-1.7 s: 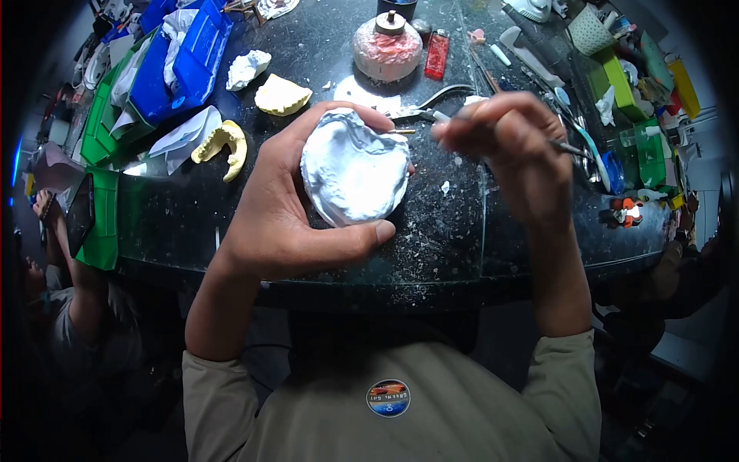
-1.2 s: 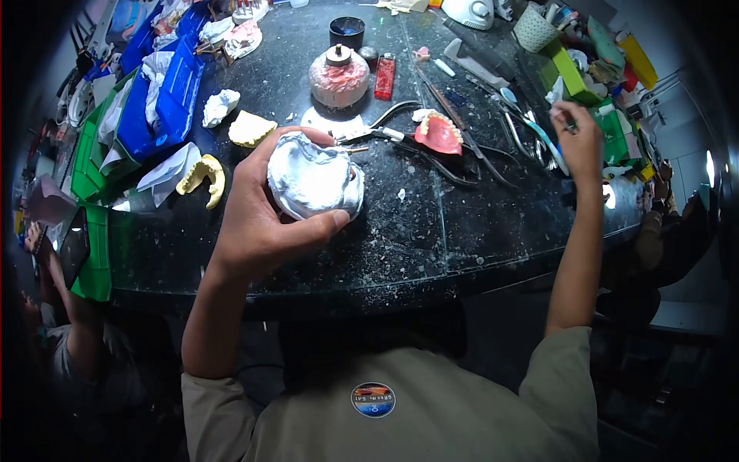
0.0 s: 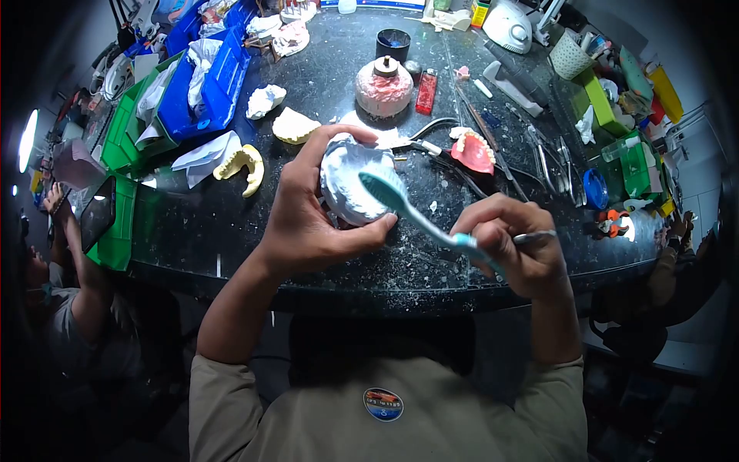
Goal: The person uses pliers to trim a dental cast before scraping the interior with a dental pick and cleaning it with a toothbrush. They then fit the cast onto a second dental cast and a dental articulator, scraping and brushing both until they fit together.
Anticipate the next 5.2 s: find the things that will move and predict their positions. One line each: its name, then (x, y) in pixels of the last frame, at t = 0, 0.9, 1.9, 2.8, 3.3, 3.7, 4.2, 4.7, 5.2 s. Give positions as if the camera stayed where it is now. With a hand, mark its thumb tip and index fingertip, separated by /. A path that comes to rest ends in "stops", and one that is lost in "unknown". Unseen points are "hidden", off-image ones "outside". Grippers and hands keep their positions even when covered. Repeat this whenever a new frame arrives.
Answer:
white plaster dental cast: (357, 180) (361, 186) (340, 162) (356, 179) (362, 188) stops
metal dental pick: (525, 237) hidden (564, 147) (485, 184) (478, 202) (477, 210) (480, 206) stops
teal and white toothbrush: (430, 226) (448, 202) (516, 137) stops
left hand: (390, 223)/(376, 142) (393, 223)/(373, 144) (378, 194)/(355, 126) (387, 224)/(375, 138) (390, 232)/(377, 145) stops
right hand: (481, 242)/(456, 229) (466, 225)/(456, 258) (636, 111)/(527, 84) (456, 182)/(454, 168) (439, 188)/(438, 178) (430, 191)/(431, 178) (431, 195)/(431, 176) (424, 193)/(428, 176) (425, 191)/(428, 172)

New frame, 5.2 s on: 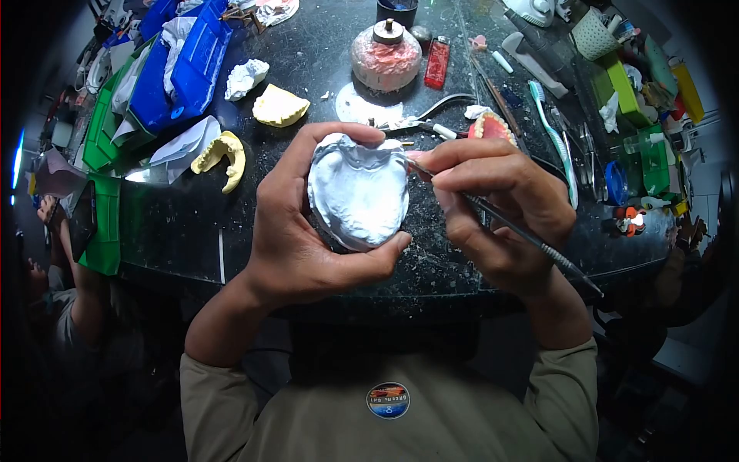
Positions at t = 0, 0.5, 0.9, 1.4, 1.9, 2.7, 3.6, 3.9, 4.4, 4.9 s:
white plaster dental cast: (359, 192) (358, 191) (354, 189) (355, 189) (355, 188) (351, 190) (348, 169) (379, 172) (399, 206) (425, 263)
metal dental pick: (503, 219) (501, 218) (503, 220) (504, 221) (500, 226) (567, 163) (589, 155) (624, 144) (511, 205) (540, 183)
teal and white toothbrush: (555, 136) (555, 136) (555, 136) (555, 136) (555, 136) (554, 134) (568, 122) (564, 114) stops
right hand: (438, 197)/(444, 177) (435, 195)/(442, 178) (438, 196)/(443, 177) (442, 194)/(445, 177) (440, 194)/(443, 177) (563, 142)/(566, 130) (586, 126)/(586, 119) (694, 132)/(581, 69) (471, 198)/(463, 174) (504, 178)/(499, 141)

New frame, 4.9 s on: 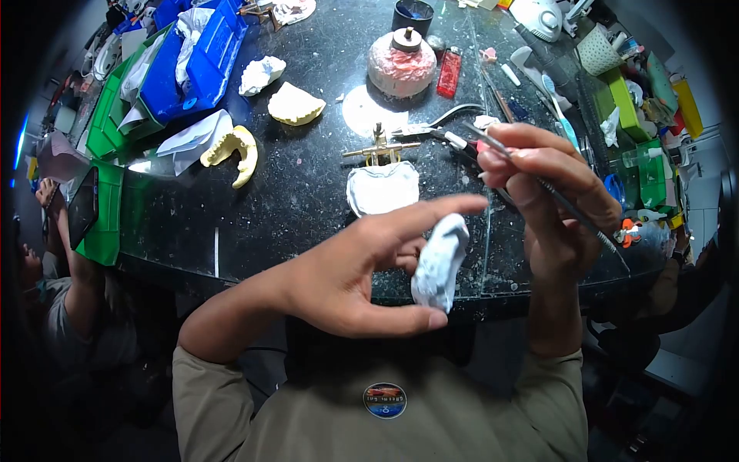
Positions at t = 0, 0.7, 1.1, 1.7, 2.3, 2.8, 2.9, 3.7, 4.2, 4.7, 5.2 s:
white plaster dental cast: (439, 263) (315, 122) (375, 179) (372, 183) (323, 139) (358, 211) (360, 215) (359, 214) (292, 121) (349, 153) (367, 172)
metal dental pick: (551, 191) (476, 204) (492, 201) (490, 203) (447, 224) (491, 234) (484, 236) (476, 249) (478, 244) (456, 235) (475, 236)
white dental cast on brass articulator: (383, 189) (417, 170) (435, 175) (433, 179) (406, 203) (416, 197) (416, 197) (416, 197) (416, 197) (425, 191) (440, 190)
left hand: (436, 331)/(470, 207) (337, 169)/(319, 70) (390, 242)/(383, 128) (389, 243)/(384, 131) (322, 171)/(333, 95) (349, 232)/(402, 172) (352, 235)/(406, 176) (360, 247)/(399, 186) (261, 106)/(301, 91) (362, 172)/(352, 98) (381, 191)/(370, 121)
right hand: (518, 185)/(516, 151) (418, 218)/(454, 179) (418, 223)/(471, 183) (414, 228)/(470, 188) (401, 241)/(431, 205) (447, 241)/(451, 203) (440, 229)/(445, 208) (428, 234)/(430, 221) (429, 202)/(430, 146) (409, 240)/(436, 148) (413, 252)/(454, 144)

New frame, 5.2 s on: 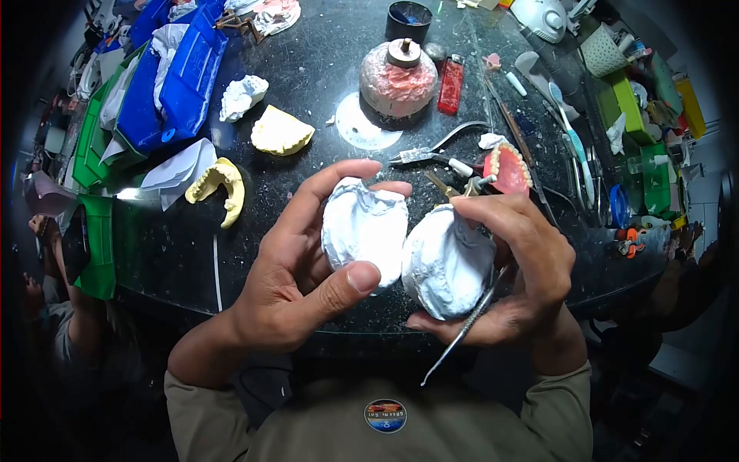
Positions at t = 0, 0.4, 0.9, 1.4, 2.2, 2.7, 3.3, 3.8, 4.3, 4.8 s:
white plaster dental cast: (365, 233) (365, 232) (335, 204) (353, 248) (379, 278) (381, 281) (378, 280) (378, 275) (377, 270) (379, 279)
metal dental pick: (484, 300) (485, 301) (476, 300) (564, 293) (507, 313) (506, 320) (507, 316) (506, 318) stops
white dental cast on brass articulator: (449, 261) (450, 264) (442, 269) (430, 270) stops
left hand: (382, 271)/(366, 160) (384, 270)/(369, 162) (362, 241)/(322, 136) (351, 263)/(384, 178) (376, 312)/(416, 215) (384, 311)/(419, 213) (384, 305)/(419, 213) (389, 310)/(412, 213) (385, 302)/(415, 216) (385, 303)/(419, 214)
right hand: (417, 309)/(464, 199) (413, 322)/(462, 205) (415, 317)/(448, 219) (659, 285)/(544, 197) (447, 293)/(462, 286) (445, 289)/(456, 279) (450, 295)/(466, 278) (443, 287)/(451, 274) stops

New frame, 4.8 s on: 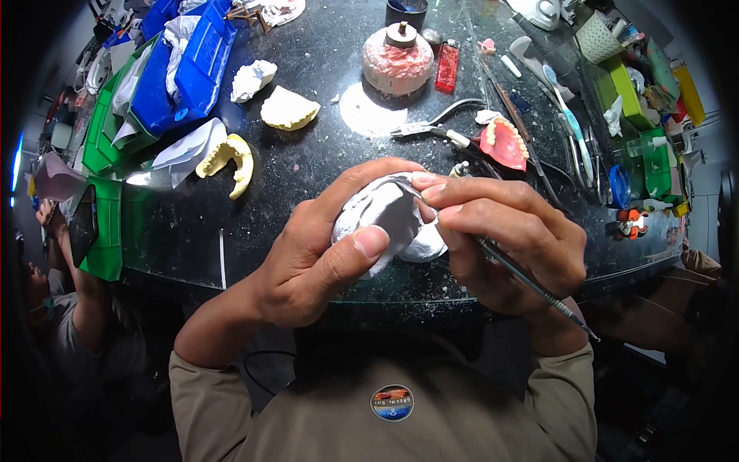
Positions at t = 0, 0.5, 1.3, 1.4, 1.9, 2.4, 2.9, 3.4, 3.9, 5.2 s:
white plaster dental cast: (378, 221) (375, 223) (376, 220) (376, 222) (376, 223) (377, 218) (379, 217) (366, 208) (357, 183) (356, 173)
metal dental pick: (499, 256) (502, 257) (497, 259) (500, 261) (496, 262) (496, 262) (496, 263) (612, 160) (611, 149) (603, 159)
teal and white toothbrush: (572, 118) (572, 118) (572, 118) (572, 118) (572, 118) (572, 118) (572, 118) (572, 118) (596, 107) (569, 149)
left hand: (383, 237)/(415, 164) (379, 236)/(413, 166) (376, 230)/(413, 164) (374, 232)/(412, 165) (374, 235)/(412, 167) (377, 235)/(407, 167) (380, 232)/(404, 166) (353, 206)/(394, 151) (351, 200)/(371, 116) (293, 151)/(363, 110)
right hand: (438, 227)/(446, 209) (439, 227)/(447, 209) (435, 225)/(443, 208) (436, 231)/(444, 214) (435, 231)/(440, 211) (438, 227)/(447, 212) (435, 226)/(444, 211) (642, 171)/(633, 94) (596, 129)/(597, 128) (599, 136)/(604, 121)

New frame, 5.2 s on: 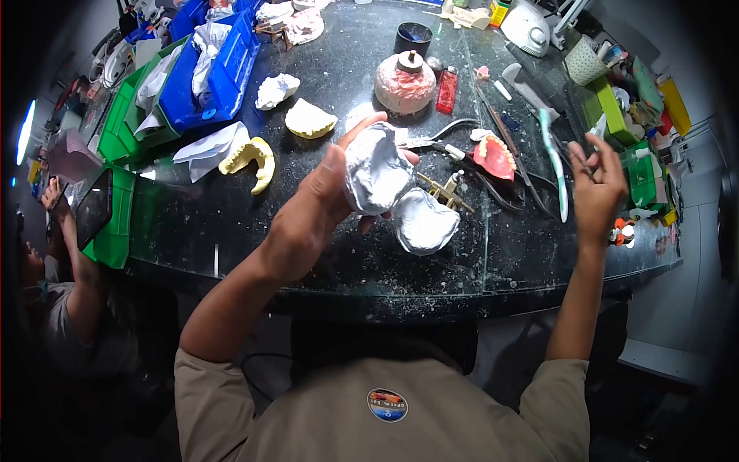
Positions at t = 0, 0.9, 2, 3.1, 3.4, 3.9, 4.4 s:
white plaster dental cast: (376, 169) (368, 156) (357, 155) (346, 147) (366, 167) (374, 176) hidden
metal dental pick: (583, 167) (540, 166) (530, 180) (481, 211) (495, 216) (489, 218) (488, 219)
white dental cast on brass articulator: (426, 221) (426, 221) (426, 221) (430, 176) (447, 179) stops
left hand: (334, 143)/(381, 122) (321, 132)/(376, 123) (311, 125)/(372, 116) (300, 128)/(354, 113) (320, 140)/(371, 133) (328, 151)/(383, 143) unknown
right hand: (579, 148)/(583, 135) (515, 154)/(511, 131) (492, 171)/(482, 155) (429, 211)/(444, 177) (444, 214)/(461, 172) stops

